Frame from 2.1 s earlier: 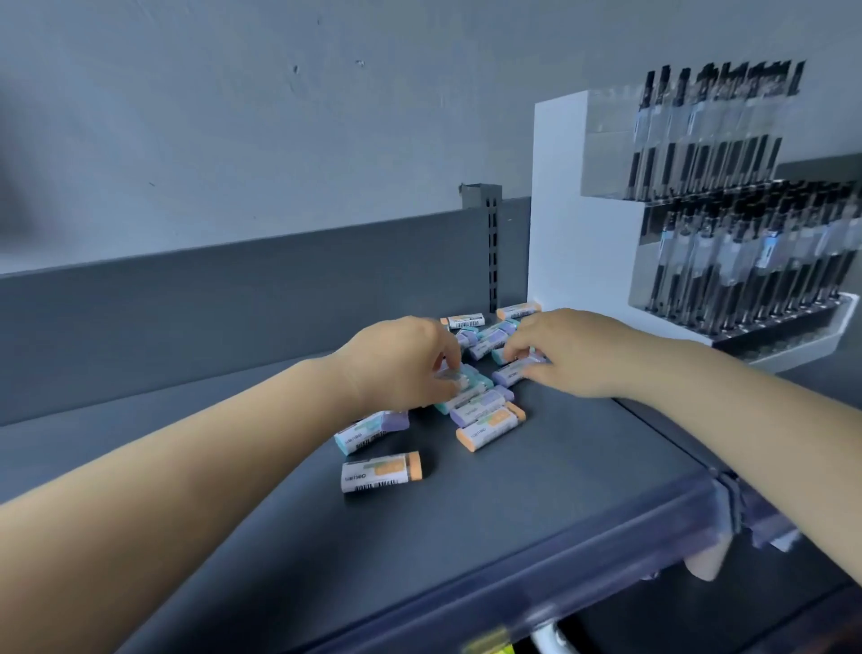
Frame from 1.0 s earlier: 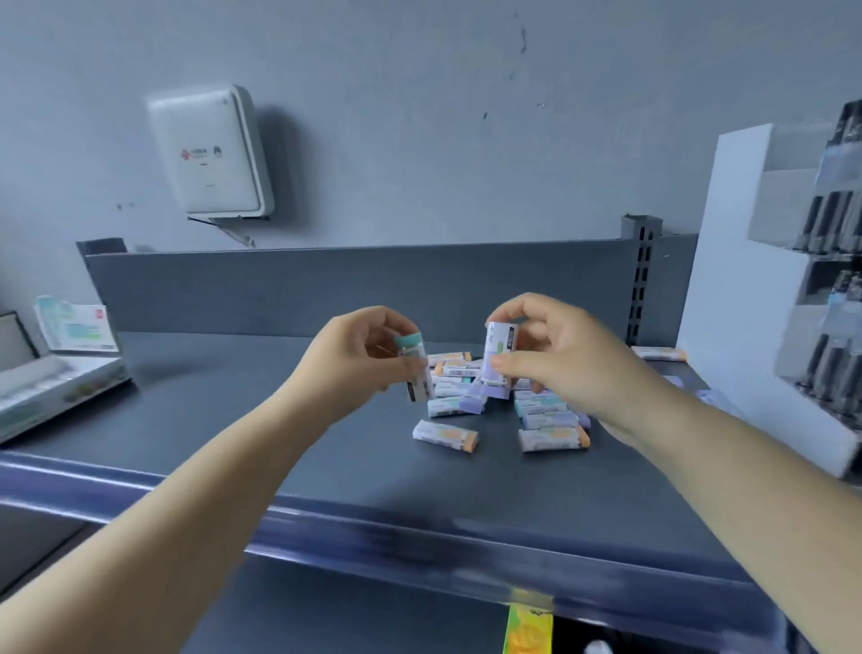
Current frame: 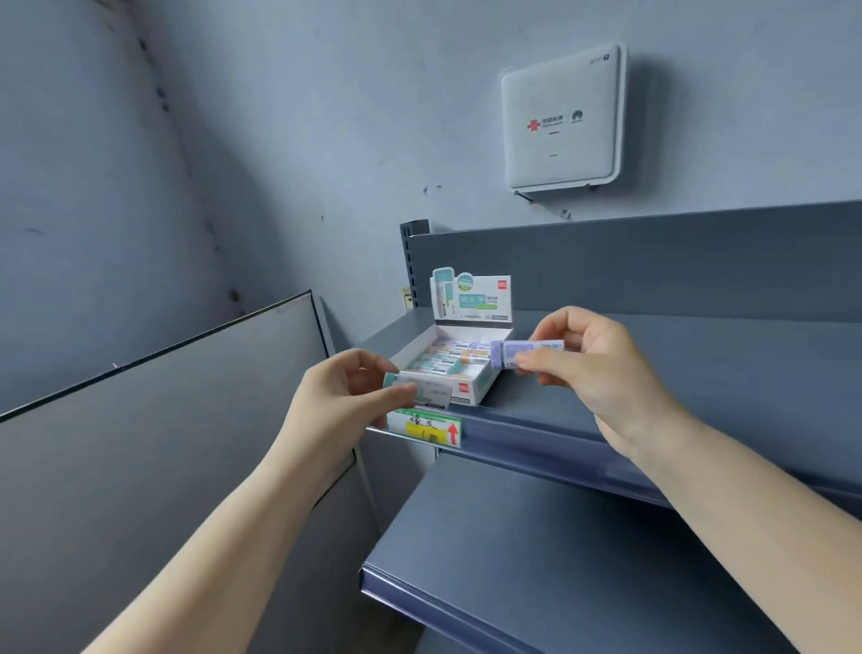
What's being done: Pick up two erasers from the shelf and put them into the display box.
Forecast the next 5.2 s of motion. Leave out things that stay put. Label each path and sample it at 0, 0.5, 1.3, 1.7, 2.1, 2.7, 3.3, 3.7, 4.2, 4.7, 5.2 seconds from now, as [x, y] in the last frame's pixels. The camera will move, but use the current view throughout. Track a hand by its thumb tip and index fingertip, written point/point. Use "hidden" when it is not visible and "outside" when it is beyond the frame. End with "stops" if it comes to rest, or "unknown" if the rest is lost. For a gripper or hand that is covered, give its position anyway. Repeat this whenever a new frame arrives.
teal-capped eraser: [418, 390] [401, 330] [472, 344] [481, 363] [487, 363] [488, 364] hidden hidden hidden hidden hidden
purple-capped eraser: [528, 353] [470, 319] [500, 317] [485, 324] [485, 325] [483, 331] [413, 361] [406, 368] hidden hidden hidden
left hand: [414, 385]/[400, 379] [396, 325]/[391, 324] [472, 336]/[469, 334] [478, 354]/[474, 354] [485, 353]/[475, 355] [471, 360]/[478, 359] [427, 339]/[427, 341] [428, 344]/[430, 346] [435, 313]/[440, 306] [529, 299]/[531, 283] outside
right hand: [513, 355]/[532, 345] [465, 322]/[467, 310] [493, 323]/[501, 314] [481, 332]/[484, 321] [482, 333]/[483, 322] [480, 337]/[482, 328] [406, 369]/[408, 362] [416, 376]/[410, 374] [435, 313]/[438, 313] [562, 299]/[565, 291] outside

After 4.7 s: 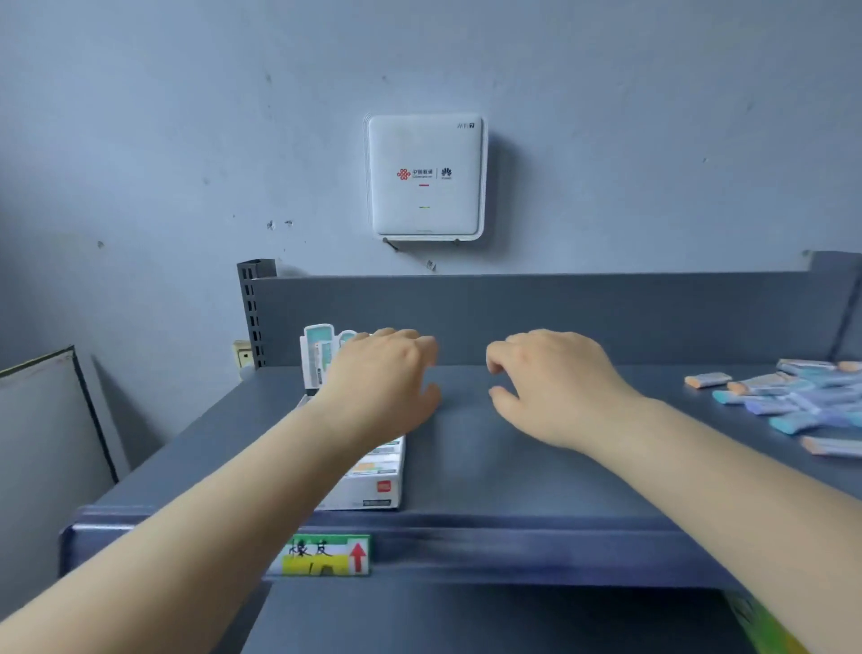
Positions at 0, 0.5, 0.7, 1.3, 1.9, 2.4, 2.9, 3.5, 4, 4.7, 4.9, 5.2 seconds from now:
orange-capped eraser: hidden hidden [804, 369] [804, 369] [804, 369] [811, 372] [753, 331] [629, 364] [455, 403] [315, 371] [316, 372] [336, 373]
orange-capped eraser: hidden outside outside outside outside [861, 362] [826, 323] [706, 358] [536, 393] [371, 372] [378, 379] [376, 390]
left hand: [444, 366]/[441, 346] [746, 393]/[733, 366] [819, 393]/[803, 372] [850, 359]/[839, 350] [810, 355]/[808, 351] [816, 363]/[805, 359] [773, 316]/[760, 317] [631, 356]/[646, 344] [449, 397]/[465, 374] [316, 371]/[316, 357] [332, 364]/[333, 370] [342, 363]/[346, 371]
right hand: [485, 367]/[481, 355] [797, 404]/[783, 390] outside outside outside outside [840, 308]/[833, 305] [725, 352]/[731, 343] [549, 392]/[550, 379] [377, 373]/[374, 366] [382, 377]/[378, 372] [375, 386]/[375, 382]

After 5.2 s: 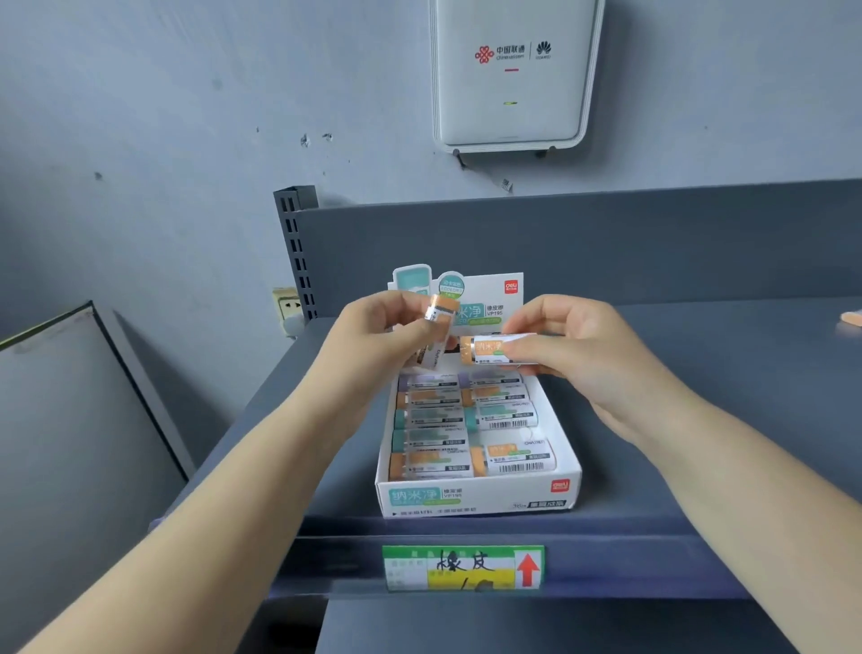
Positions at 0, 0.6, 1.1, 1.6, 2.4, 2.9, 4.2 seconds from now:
orange-capped eraser: [436, 328] [433, 378] [434, 379] [441, 388] [434, 396] stops
orange-capped eraser: [496, 349] [494, 382] [495, 388] stops
left hand: [448, 316]/[449, 325] [438, 360]/[432, 347] [428, 367]/[423, 360] [431, 385]/[434, 384] [417, 364]/[431, 367] [523, 319]/[524, 282] outside
right hand: [496, 344]/[498, 340] [494, 376]/[494, 371] [493, 379]/[495, 377] [492, 377]/[488, 374] [496, 363]/[485, 350] [599, 334]/[591, 309] outside

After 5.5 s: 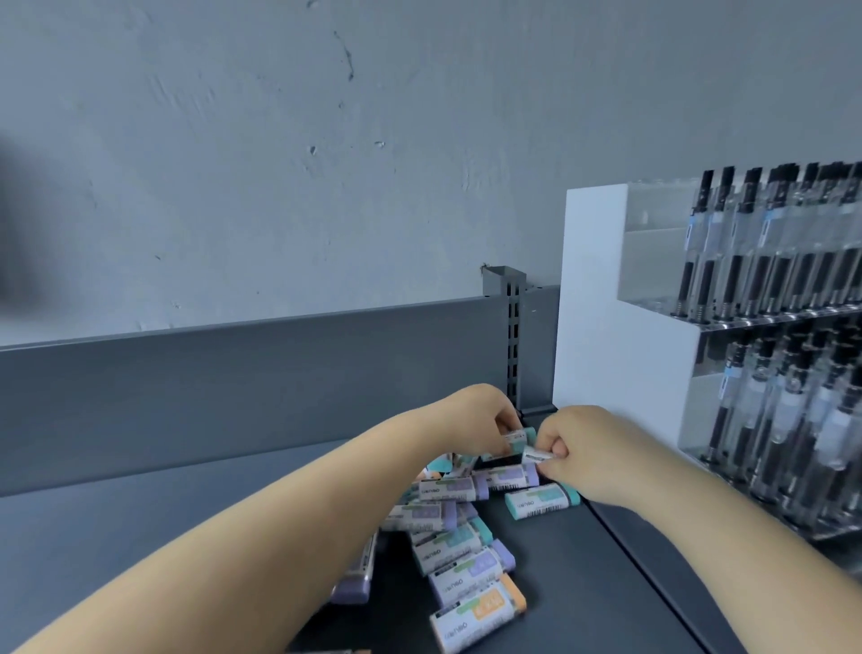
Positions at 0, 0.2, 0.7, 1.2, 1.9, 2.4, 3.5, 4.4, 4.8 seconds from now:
teal-capped eraser: [512, 442] [486, 406] [310, 456] outside hidden hidden outside outside outside
purple-capped eraser: [540, 454] [540, 425] [412, 477] outside hidden outside hidden hidden hidden
left hand: [509, 442]/[519, 439] [482, 409]/[489, 394] [315, 464]/[323, 426] outside unknown
right hand: [538, 453]/[538, 458] [539, 417]/[539, 417] [415, 466]/[401, 464] outside unknown

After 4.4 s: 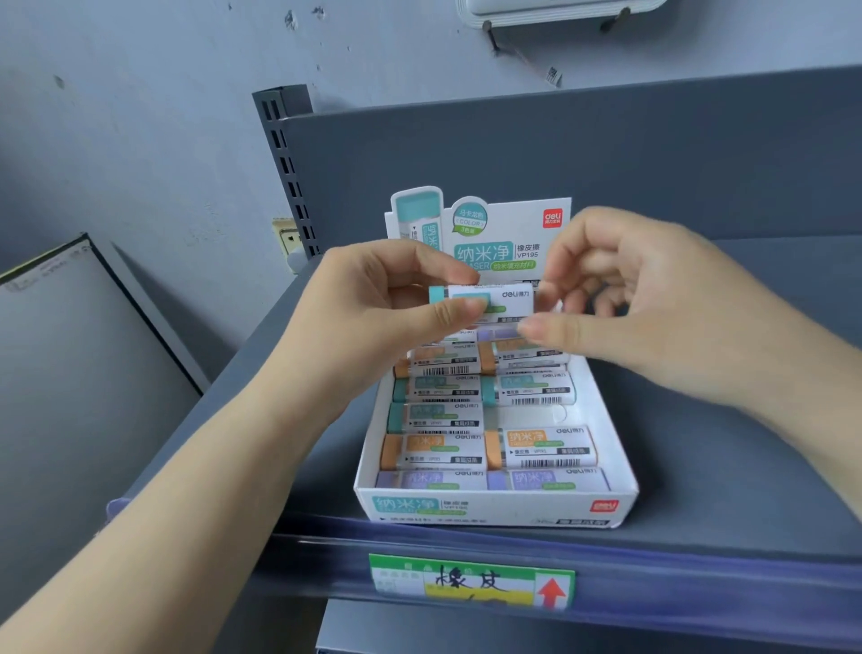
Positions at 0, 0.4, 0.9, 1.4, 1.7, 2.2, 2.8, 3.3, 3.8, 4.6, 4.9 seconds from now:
teal-capped eraser: [482, 301] [521, 372] [533, 412] stops
left hand: [495, 311]/[482, 295] [469, 291]/[468, 290] [442, 305]/[457, 306] [452, 312]/[468, 307] [588, 299]/[598, 266] outside outside outside outside outside outside
right hand: [511, 347]/[537, 298] [530, 368]/[527, 367] [523, 406]/[527, 409] [525, 390]/[531, 394] [703, 303]/[695, 310] outside unknown

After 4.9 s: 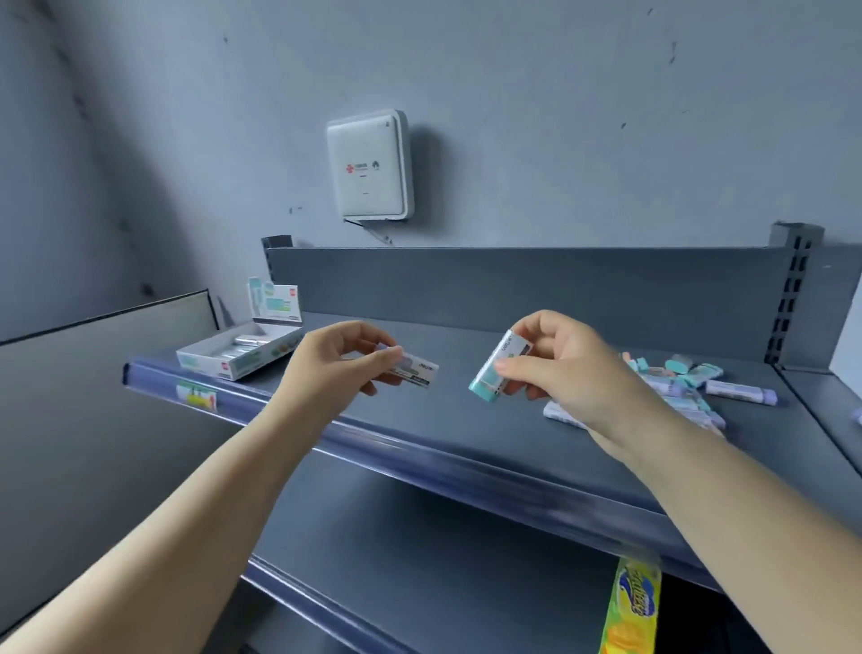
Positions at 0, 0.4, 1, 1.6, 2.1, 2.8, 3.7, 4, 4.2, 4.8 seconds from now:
purple-capped eraser: [408, 367] [189, 365] [81, 351] [165, 310] [202, 309] [207, 315] [206, 318] [206, 318] hidden hidden
teal-capped eraser: [500, 365] [298, 364] [216, 330] [236, 295] [253, 321] [260, 327] [245, 349] [247, 348] [247, 348] hidden
left hand: [399, 350]/[401, 351] [205, 353]/[202, 355] [108, 343]/[107, 345] [187, 305]/[185, 308] [246, 313]/[241, 311] [246, 335]/[248, 330] [250, 327]/[248, 329] [240, 317]/[249, 320] [238, 308]/[252, 308] [307, 326]/[327, 315]
right hand: [493, 360]/[498, 346] [289, 367]/[292, 355] [210, 331]/[208, 323] [226, 296]/[224, 289] [242, 323]/[244, 316] [245, 328]/[251, 321] [229, 345]/[235, 341] [258, 319]/[262, 318] [262, 313]/[275, 312] [310, 332]/[330, 328]

